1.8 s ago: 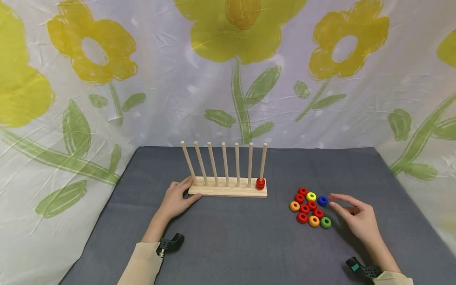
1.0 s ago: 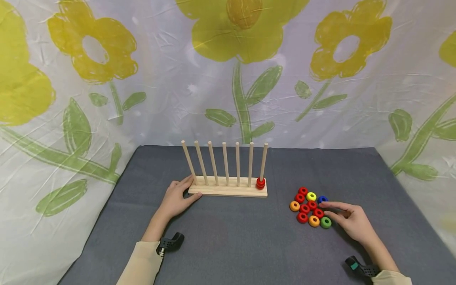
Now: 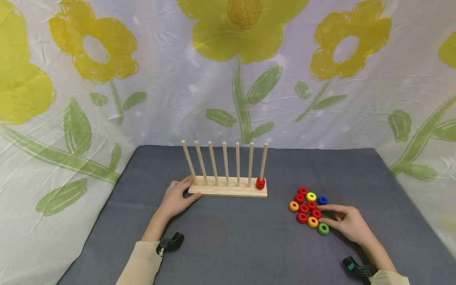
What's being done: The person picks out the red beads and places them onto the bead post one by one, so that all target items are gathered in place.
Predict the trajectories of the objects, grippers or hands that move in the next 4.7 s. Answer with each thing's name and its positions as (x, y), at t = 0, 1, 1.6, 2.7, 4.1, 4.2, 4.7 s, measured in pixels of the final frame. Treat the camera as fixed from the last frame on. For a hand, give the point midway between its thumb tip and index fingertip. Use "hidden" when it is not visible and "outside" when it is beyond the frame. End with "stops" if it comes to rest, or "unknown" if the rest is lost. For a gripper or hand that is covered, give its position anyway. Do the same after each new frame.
red wooden bead: (316, 214) (319, 211) (321, 209) (313, 203) (292, 180) (290, 178) (286, 169)
right hand: (311, 213) (313, 210) (314, 208) (308, 203) (287, 181) (286, 179) (280, 170)

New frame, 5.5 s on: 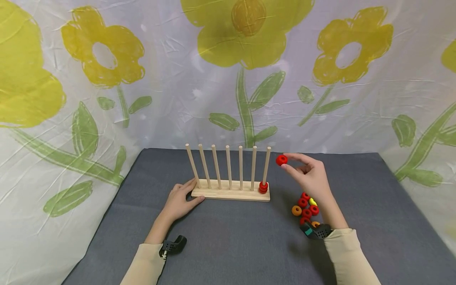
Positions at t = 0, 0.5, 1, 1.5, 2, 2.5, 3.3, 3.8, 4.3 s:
red wooden bead: (281, 160) (279, 152) (275, 147) (271, 146) (270, 145) (269, 148) stops
right hand: (277, 161) (274, 154) (271, 150) (266, 148) (265, 148) (264, 150) stops

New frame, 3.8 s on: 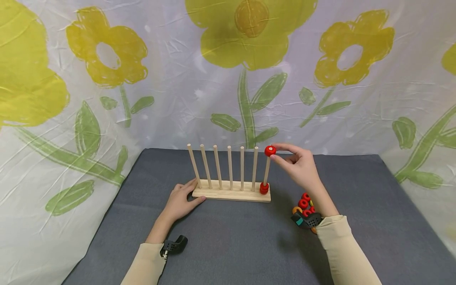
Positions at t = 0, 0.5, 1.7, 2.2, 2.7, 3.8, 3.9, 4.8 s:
red wooden bead: (270, 150) (270, 150) (265, 182) stops
right hand: (266, 152) (265, 152) (265, 152) (272, 157) (297, 172) (319, 203) (318, 203) (313, 207)

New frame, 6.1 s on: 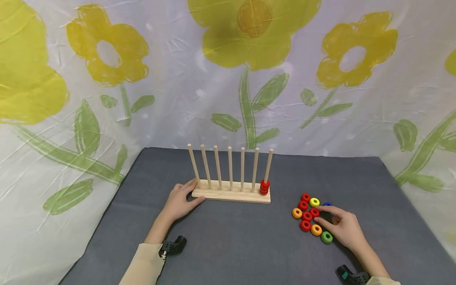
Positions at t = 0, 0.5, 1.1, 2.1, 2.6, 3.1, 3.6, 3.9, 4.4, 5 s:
red wooden bead: (315, 212) (315, 212) (316, 211) (317, 206) (316, 202) (314, 196) (308, 193) (304, 191) (297, 187) (291, 181)
right hand: (307, 213) (308, 213) (309, 211) (310, 206) (309, 202) (306, 197) (302, 194) (298, 192) (291, 188) (284, 181)

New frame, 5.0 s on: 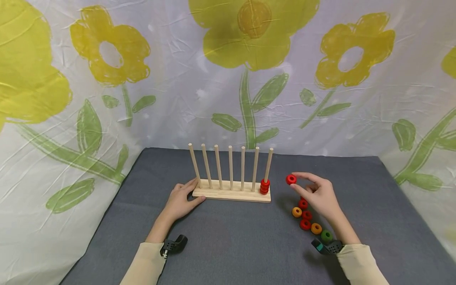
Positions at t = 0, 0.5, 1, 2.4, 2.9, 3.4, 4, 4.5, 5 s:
red wooden bead: (291, 180) (285, 171) (282, 164) (279, 148) (276, 145) (273, 144) (271, 149) (271, 151) (266, 179)
right hand: (284, 180) (279, 172) (275, 165) (274, 151) (272, 147) (267, 146) (266, 151) (265, 153) (261, 153)

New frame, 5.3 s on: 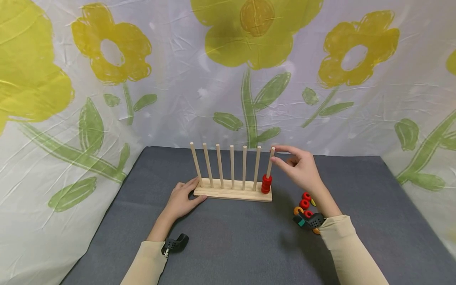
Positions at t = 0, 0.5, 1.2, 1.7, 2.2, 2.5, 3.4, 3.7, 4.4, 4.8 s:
right hand: (265, 154) (286, 166) (314, 185) (321, 195) (314, 203) (313, 205) (304, 214) (303, 215) (303, 212) (305, 210)

